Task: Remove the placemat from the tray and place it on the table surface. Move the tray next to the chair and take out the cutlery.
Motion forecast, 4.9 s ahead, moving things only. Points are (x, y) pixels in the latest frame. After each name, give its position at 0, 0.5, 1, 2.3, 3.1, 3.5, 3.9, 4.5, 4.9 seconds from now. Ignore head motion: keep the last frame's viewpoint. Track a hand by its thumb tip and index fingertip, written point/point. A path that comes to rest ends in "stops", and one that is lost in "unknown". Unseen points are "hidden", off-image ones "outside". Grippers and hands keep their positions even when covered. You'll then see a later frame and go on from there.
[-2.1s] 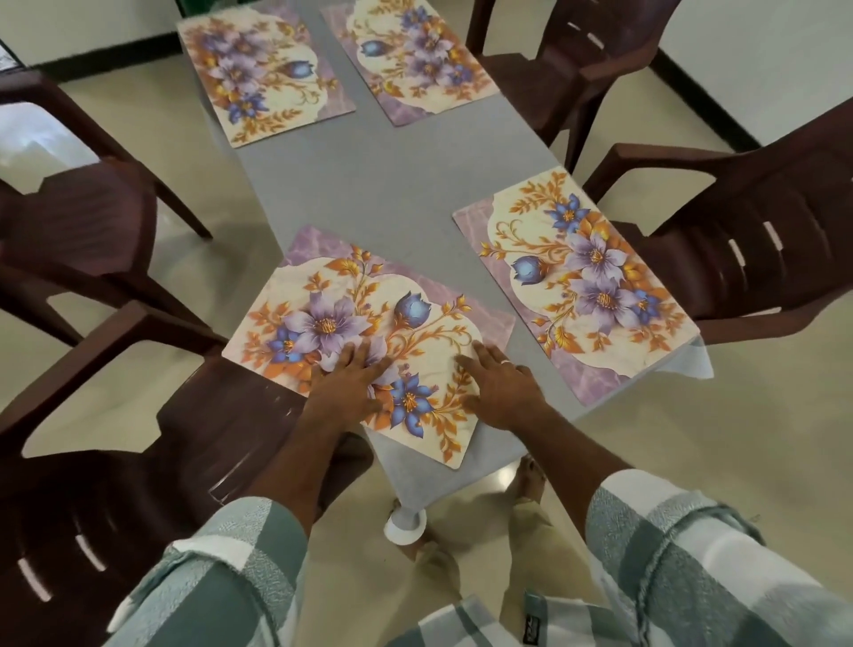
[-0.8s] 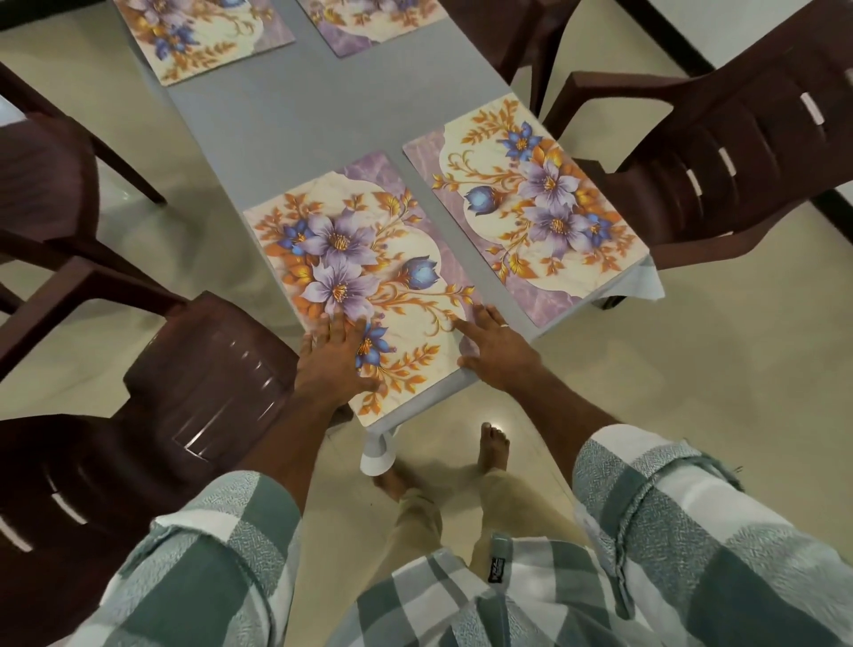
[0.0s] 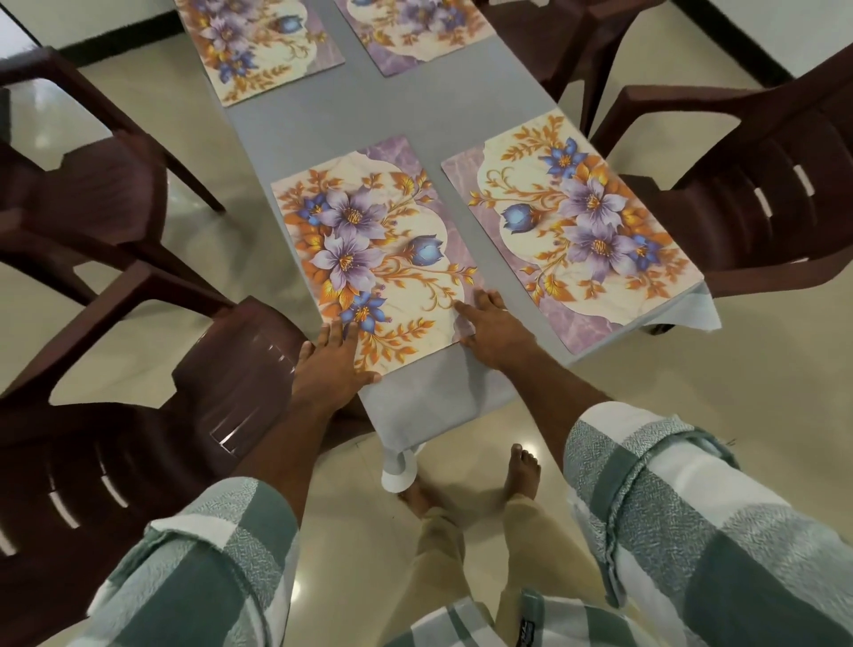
floral placemat: (380, 256) (372, 244) (365, 241) (370, 236) (370, 236) (370, 236) (370, 236) hidden hidden
left hand: (378, 369)/(352, 318) (374, 353)/(345, 303) (372, 348)/(340, 300) (354, 315)/(341, 297) (177, 462)/(146, 446) outside outside outside outside
right hand: (461, 331)/(458, 298) (455, 312)/(450, 282) (450, 302)/(445, 277) (448, 292)/(446, 267) (290, 360)/(273, 338) outside outside outside outside

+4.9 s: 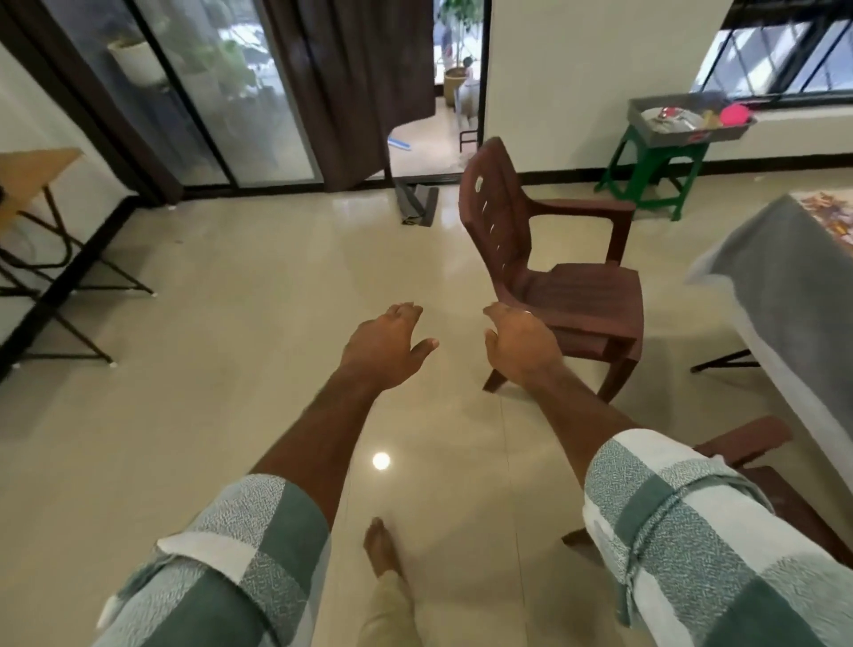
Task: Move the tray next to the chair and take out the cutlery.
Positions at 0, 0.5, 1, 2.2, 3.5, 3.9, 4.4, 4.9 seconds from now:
gray plastic tray of tableware: (689, 119) (689, 119) (689, 119) (689, 119) (686, 118) (682, 122) (686, 120) (673, 109)
left hand: (433, 337)/(416, 304) (422, 173)/(421, 156) (460, 84)/(462, 75) (636, 24)/(635, 28) (658, 104)/(635, 112) (651, 112)/(642, 119) (643, 112)/(637, 116) (640, 116)/(635, 120)
right hand: (490, 334)/(490, 316) (474, 182)/(482, 179) (503, 96)/(511, 93) (670, 32)/(678, 32) (739, 102)/(740, 105) (733, 100)/(736, 102) (739, 96)/(735, 100) (707, 76)/(703, 80)

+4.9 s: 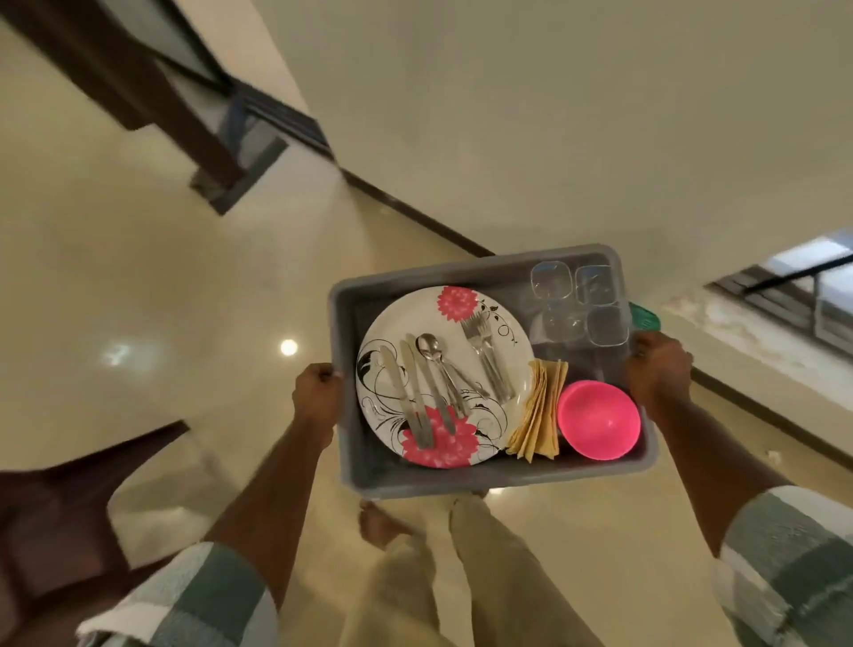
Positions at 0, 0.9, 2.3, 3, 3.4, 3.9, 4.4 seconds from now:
gray plastic tray of tableware: (490, 374) outside outside (15, 636) outside stops
left hand: (334, 377)/(339, 371) outside outside outside outside outside outside
right hand: (633, 358)/(626, 352) outside outside outside outside outside outside

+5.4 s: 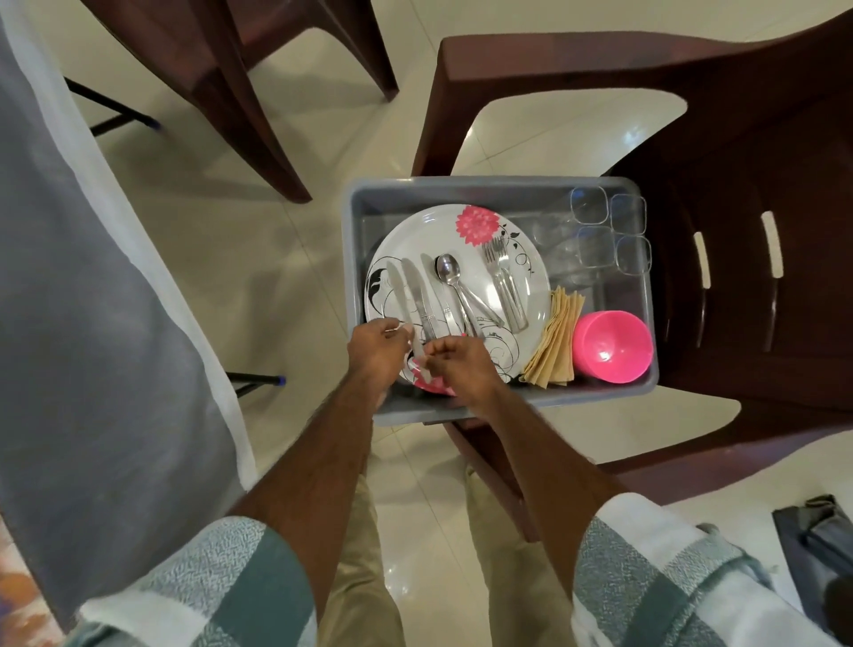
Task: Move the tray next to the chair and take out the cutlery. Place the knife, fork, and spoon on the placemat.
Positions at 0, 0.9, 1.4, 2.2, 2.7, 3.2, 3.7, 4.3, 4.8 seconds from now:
steel table knife: (407, 315) (426, 321) (454, 310) (455, 308) (457, 305) (466, 303) (460, 293) (83, 459) outside
steel spoon: (464, 291) (471, 294) (463, 288) (464, 288) (463, 287) (473, 286) (467, 276) (35, 465) outside
steel fork: hidden hidden hidden hidden (508, 267) (512, 273) (514, 278) (115, 406) outside
steel spoon: hidden (456, 292) (490, 273) (493, 276) (474, 303) (476, 302) (476, 302) hidden hidden
left hand: (408, 328)/(408, 328) (432, 316)/(437, 322) (464, 303)/(464, 312) (460, 299)/(460, 303) (465, 301)/(467, 307) (473, 302)/(474, 308) (466, 291)/(471, 297) (101, 448)/(96, 460) outside
right hand: (421, 364)/(423, 361) (470, 320)/(467, 316) (469, 330)/(464, 330) (486, 290)/(497, 291) (479, 307)/(477, 312) (516, 294)/(516, 289) (514, 289)/(510, 284) (135, 413)/(144, 411) outside

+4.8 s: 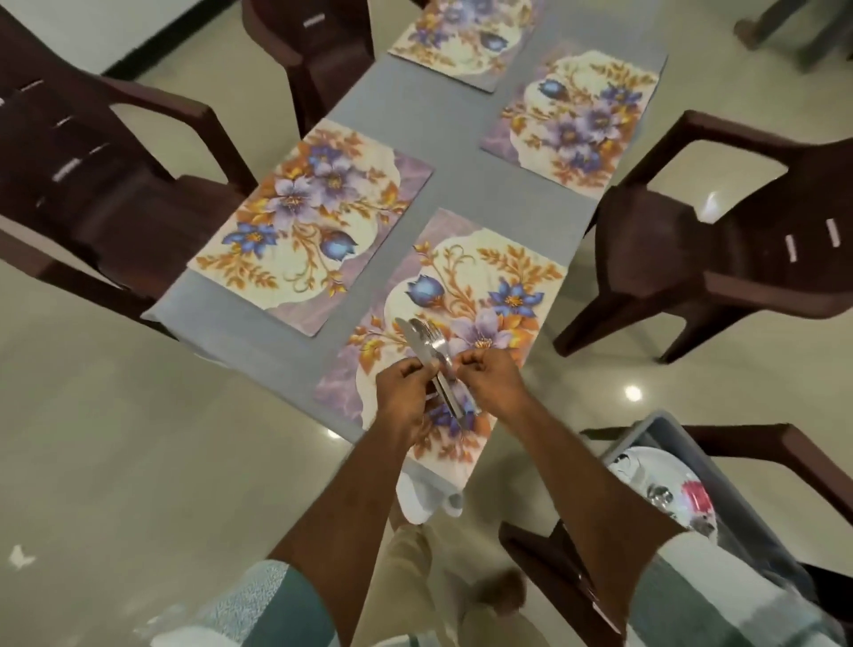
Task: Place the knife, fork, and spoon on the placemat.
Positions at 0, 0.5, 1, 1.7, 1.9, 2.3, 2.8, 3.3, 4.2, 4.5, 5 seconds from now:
steel table knife: (429, 365) (442, 327) (454, 296) (462, 281) (460, 280) (458, 282) (450, 303) (456, 306) (457, 305) (455, 307) (428, 326)
steel spoon: (433, 358) (447, 322) (456, 288) (460, 271) (460, 267) (480, 256) (489, 248) (492, 244) stops
steel fork: (449, 360) (500, 291) (481, 264) (484, 264) (481, 260) (481, 260) (481, 260) (481, 260) (483, 251) (480, 253) (485, 258)
left hand: (438, 366)/(440, 371) (451, 326)/(452, 330) (459, 291)/(460, 297) (470, 275)/(469, 284) (467, 274)/(469, 281) (462, 271)/(463, 282) (451, 294)/(452, 298) (456, 295)/(455, 299) (457, 294)/(458, 299) (454, 295)/(454, 301) (431, 324)/(437, 331)
right hand: (456, 371)/(449, 372) (507, 302)/(502, 306) (486, 266)/(488, 265) (482, 257)/(483, 260) (470, 273)/(474, 276) (490, 262)/(489, 257) (498, 254)/(503, 254) (509, 247)/(511, 248) (490, 253)/(491, 256) (488, 253)/(490, 256) (445, 331)/(440, 331)

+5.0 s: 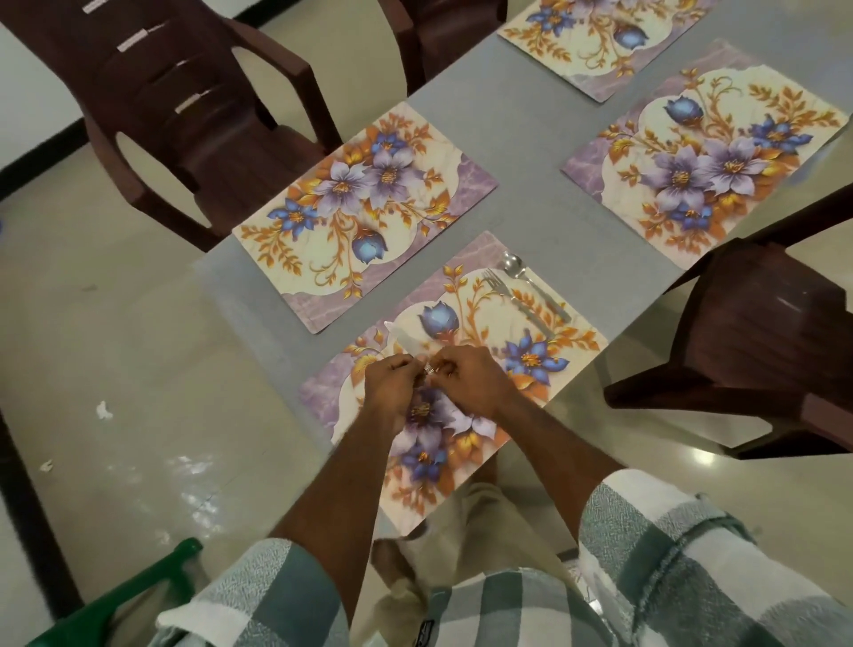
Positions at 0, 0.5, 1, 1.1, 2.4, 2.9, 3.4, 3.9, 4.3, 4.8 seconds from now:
steel table knife: (424, 363) (380, 434) (384, 441) (382, 439) (363, 445) (358, 444) (363, 452) (363, 452) (363, 452) hidden
left hand: (426, 362)/(426, 373) (340, 463)/(340, 460) (356, 492)/(357, 490) (365, 491)/(363, 489) (331, 478)/(328, 474) (326, 475)/(325, 469) (429, 569)/(420, 576) outside outside (577, 634)/(582, 640)
right hand: (437, 376)/(434, 372) (389, 453)/(383, 450) (393, 464)/(386, 456) (388, 463)/(382, 452) (367, 475)/(372, 456) (363, 472)/(371, 454) (472, 602)/(484, 575) outside outside outside

